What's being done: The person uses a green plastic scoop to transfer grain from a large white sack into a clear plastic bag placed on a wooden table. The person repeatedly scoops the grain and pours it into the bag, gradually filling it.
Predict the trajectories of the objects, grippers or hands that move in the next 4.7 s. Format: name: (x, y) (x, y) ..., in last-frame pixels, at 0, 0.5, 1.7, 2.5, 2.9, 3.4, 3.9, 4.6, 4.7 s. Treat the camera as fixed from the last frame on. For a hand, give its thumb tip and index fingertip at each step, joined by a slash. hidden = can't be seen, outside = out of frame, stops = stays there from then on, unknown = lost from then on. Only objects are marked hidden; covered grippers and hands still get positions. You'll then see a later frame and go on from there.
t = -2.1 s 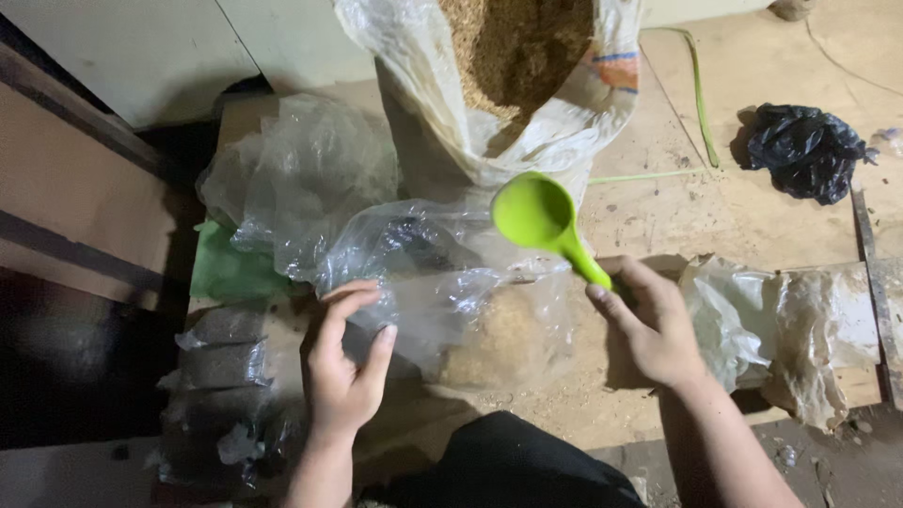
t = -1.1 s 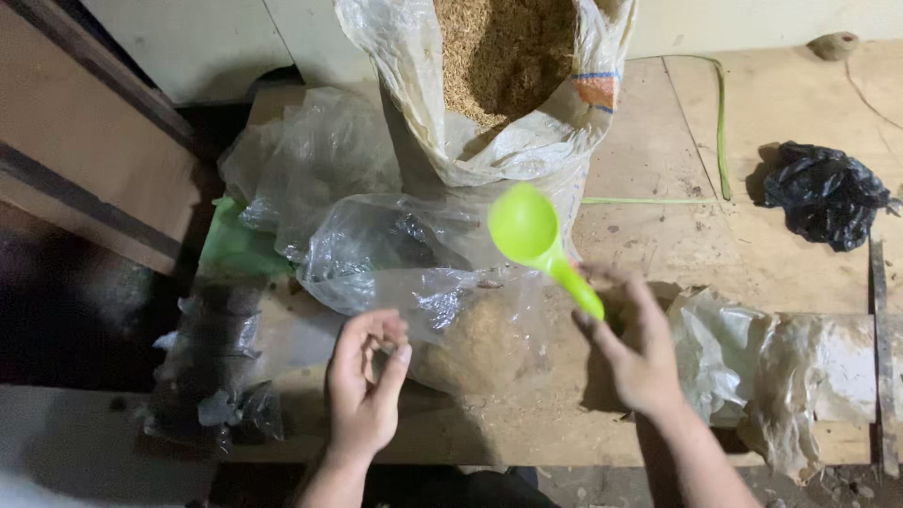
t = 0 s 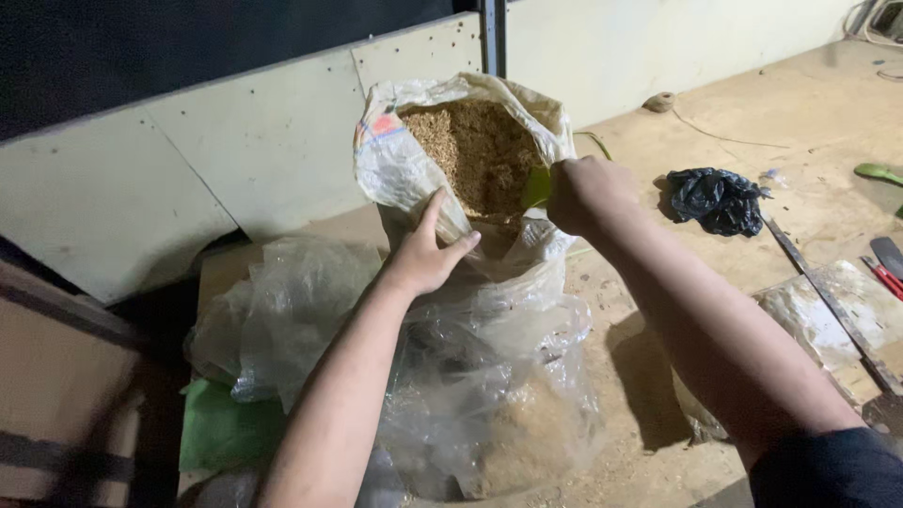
green plastic scoop: (538, 188) (495, 176) (487, 169) (507, 165) (508, 210) (492, 300) (496, 289) (507, 292) (507, 304)
clear plastic bag with grain: (494, 402) (494, 402) (494, 402) (494, 402) (494, 402) (485, 382) (490, 381) (474, 377) (470, 375)
large white grain sack: (468, 190) (478, 199) (473, 200) (488, 203) stops
left hand: (478, 236)/(441, 181) (474, 267)/(438, 198) (466, 250)/(407, 191) (432, 239)/(415, 223) (422, 271)/(405, 254) (406, 317)/(387, 297) (414, 314)/(393, 290) (368, 398)/(366, 414) (364, 383)/(364, 393)
right hand: (564, 182)/(569, 197) (510, 184)/(513, 178) (503, 176)/(508, 172) (542, 170)/(544, 167) (584, 209)/(564, 195) (537, 301)/(532, 290) (569, 300)/(540, 282) (552, 337)/(557, 303) (560, 327)/(567, 311)

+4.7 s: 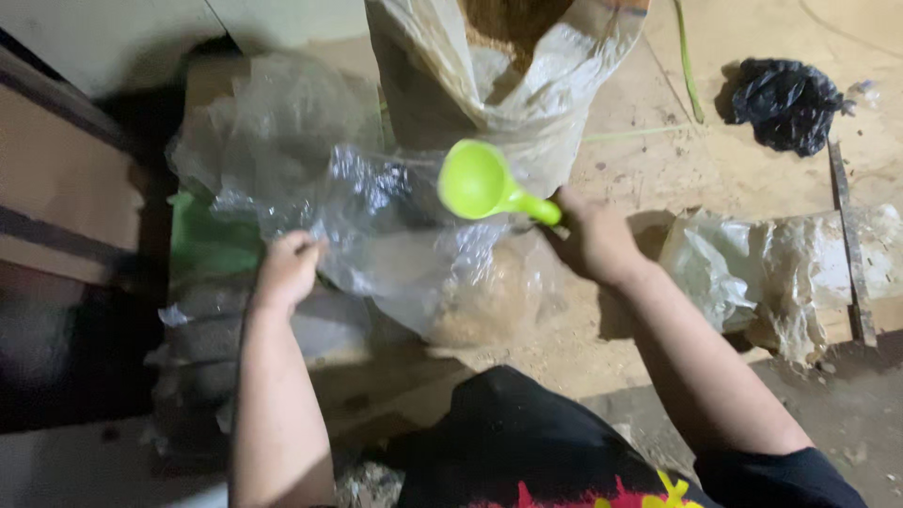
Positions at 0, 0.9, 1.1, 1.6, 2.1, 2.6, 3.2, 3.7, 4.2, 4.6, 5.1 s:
green plastic scoop: (488, 188) (715, 105) (697, 107) (777, 31) (585, 2) (525, 84) (492, 72) (531, 7) (583, 20) (593, 125) (562, 164)
clear plastic bag with grain: (440, 254) (493, 216) (506, 245) (492, 258) stops
large white grain sack: (494, 71) (494, 71) (494, 71) (494, 71) (494, 71) (494, 39) (497, 38) (500, 31) (497, 54) stops
left hand: (327, 238)/(326, 247) (321, 203)/(328, 216) (383, 246)/(382, 248) (410, 230)/(347, 193) (493, 93)/outside (434, 97)/(415, 12) (447, 104)/(432, 14) (468, 80)/outside (454, 93)/(413, 22) (453, 187)/(414, 127) (502, 272)/(469, 214)
right hand: (538, 225)/(551, 209) (731, 144)/(762, 139) (710, 150)/(741, 142) (803, 116)/(797, 129) (642, 44)/(605, 29) (578, 59)/(588, 65) (517, 69)/(506, 63) (547, 33)/(534, 21) (634, 39)/(612, 30) (643, 142)/(622, 122) (616, 202)/(608, 169)

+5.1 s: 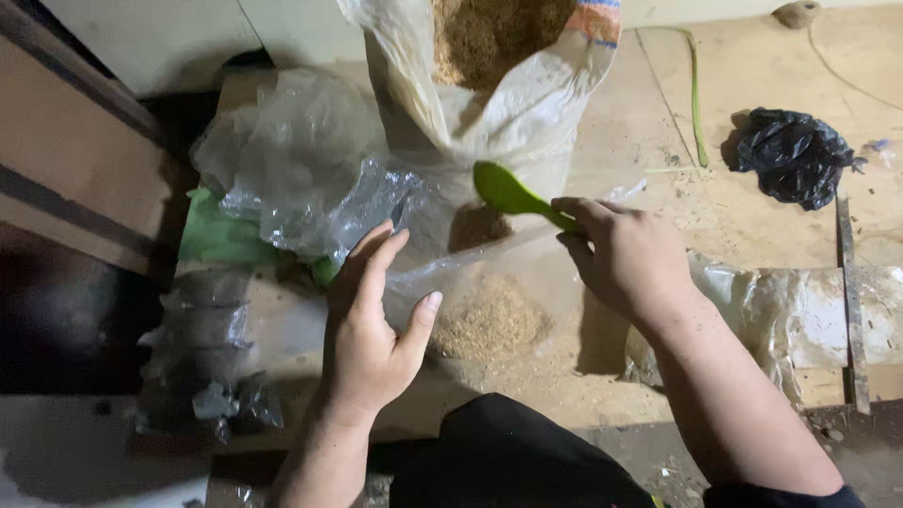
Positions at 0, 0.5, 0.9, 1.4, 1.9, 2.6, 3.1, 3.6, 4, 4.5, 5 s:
green plastic scoop: (515, 195) (571, 196) (564, 297) (489, 281) (478, 230) (535, 158) (552, 32) (532, 28) (495, 43) (493, 66) (490, 85)
large white grain sack: (487, 78) (487, 78) (487, 78) (487, 78) (487, 78) (487, 78) (487, 78) (465, 74) (482, 63) stops
left hand: (430, 295)/(398, 237) (408, 322)/(385, 283) (435, 332)/(435, 325) (392, 341)/(388, 338) (345, 329)/(346, 332) (263, 252)/(268, 262) (410, 125)/(367, 73) (449, 120)/(394, 57) (452, 133)/(410, 58) (457, 136)/(411, 62) (459, 124)/(410, 64)
right hand: (564, 236)/(559, 203) (601, 276)/(595, 258) (596, 353)/(589, 339) (537, 369)/(534, 318) (502, 386)/(498, 342) (584, 279)/(585, 233) (590, 66)/(590, 72) (541, 39)/(552, 47) (518, 76)/(523, 68) (509, 91)/(511, 96) (500, 91)/(507, 104)

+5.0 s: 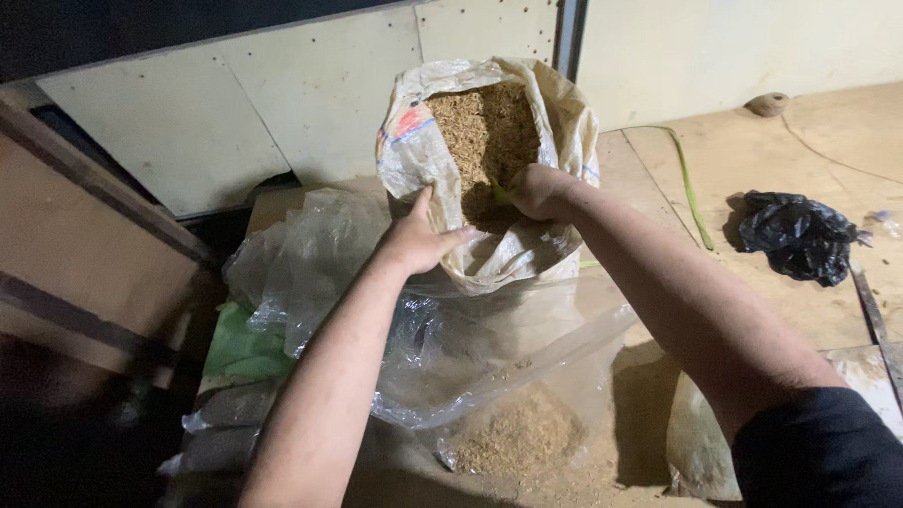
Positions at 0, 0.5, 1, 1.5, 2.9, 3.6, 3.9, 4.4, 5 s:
green plastic scoop: (498, 192) (502, 167) (507, 178) (519, 293) (534, 123) (515, 127) (505, 145) (488, 174) (496, 179)
left hand: (474, 233)/(425, 183) (448, 221)/(407, 166) (427, 263)/(397, 217) (411, 331)/(392, 288) (468, 222)/(435, 147) (480, 239)/(440, 177) (488, 238)/(438, 172) stops
right hand: (508, 197)/(515, 206) (530, 171)/(520, 166) (547, 184)/(536, 186) (572, 302)/(555, 296) (557, 128)/(562, 130) (532, 141)/(543, 151) (517, 176)/(521, 178) (520, 192)/(515, 182) (517, 188)/(515, 176)

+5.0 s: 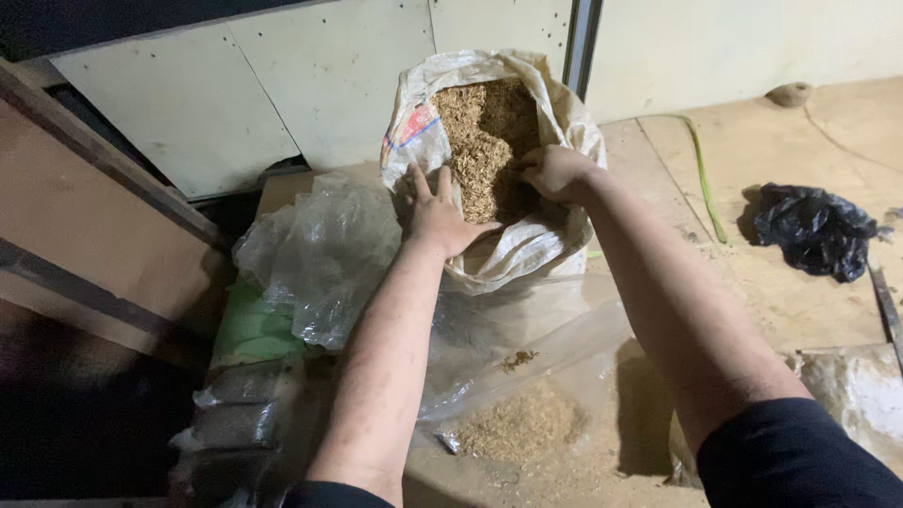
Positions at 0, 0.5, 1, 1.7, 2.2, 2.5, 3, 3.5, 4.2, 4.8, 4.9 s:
green plastic scoop: (501, 165) (506, 162) (524, 134) (518, 226) (531, 299) (533, 304) (527, 276) (533, 144) (516, 133) (513, 172) (512, 171)
large white grain sack: (494, 178) (493, 180) (484, 189) (476, 185) (476, 185) (476, 185) (476, 185) (489, 179) (492, 173) stops
left hand: (496, 228)/(439, 163) (497, 227)/(444, 166) (444, 186)/(420, 159) (381, 216)/(374, 188) (340, 253)/(337, 226) (349, 261)/(347, 235) (381, 259)/(363, 220) (459, 216)/(444, 143) (489, 226)/(445, 155) stops
right hand: (523, 174)/(521, 162) (528, 172)/(527, 165) (538, 150)/(548, 150) (572, 254)/(539, 245) (584, 313)/(562, 297) (571, 313)/(558, 297) (592, 294)/(566, 269) (563, 148)/(573, 161) (540, 144)/(536, 144) (536, 180)/(529, 163) (537, 178)/(530, 162)

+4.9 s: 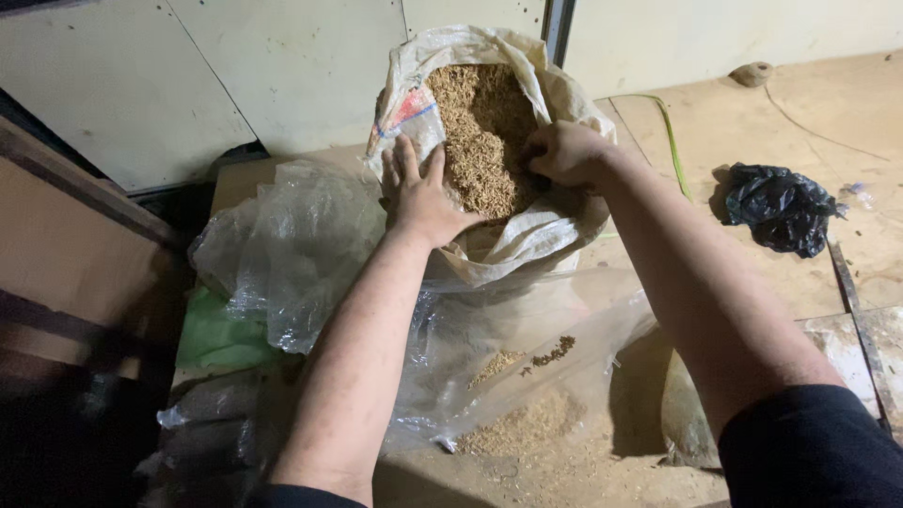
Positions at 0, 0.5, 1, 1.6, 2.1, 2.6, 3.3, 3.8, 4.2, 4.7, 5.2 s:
green plastic scoop: (508, 161) (506, 161) (508, 159) (512, 157) (521, 135) (533, 141) (525, 291) (526, 303) (559, 214) (542, 174) (511, 186)
large white grain sack: (488, 162) (491, 157) (490, 155) (494, 160) (489, 182) (493, 172) stops
left hand: (485, 222)/(440, 143) (485, 216)/(436, 143) (484, 213)/(430, 145) (491, 213)/(435, 143) (465, 198)/(421, 136) (435, 202)/(399, 140) (423, 335)/(410, 311) (433, 352)/(454, 350) (474, 300)/(447, 253) (473, 227)/(431, 160) (477, 240)/(438, 168)
right hand: (535, 168)/(526, 151) (536, 162)/(526, 147) (539, 157)/(525, 147) (542, 154)/(530, 152) (559, 140)/(542, 139) (579, 150)/(551, 145) (561, 291)/(539, 292) (606, 320)/(619, 320) (623, 222)/(616, 188) (562, 199)/(574, 186) (536, 204)/(524, 194)

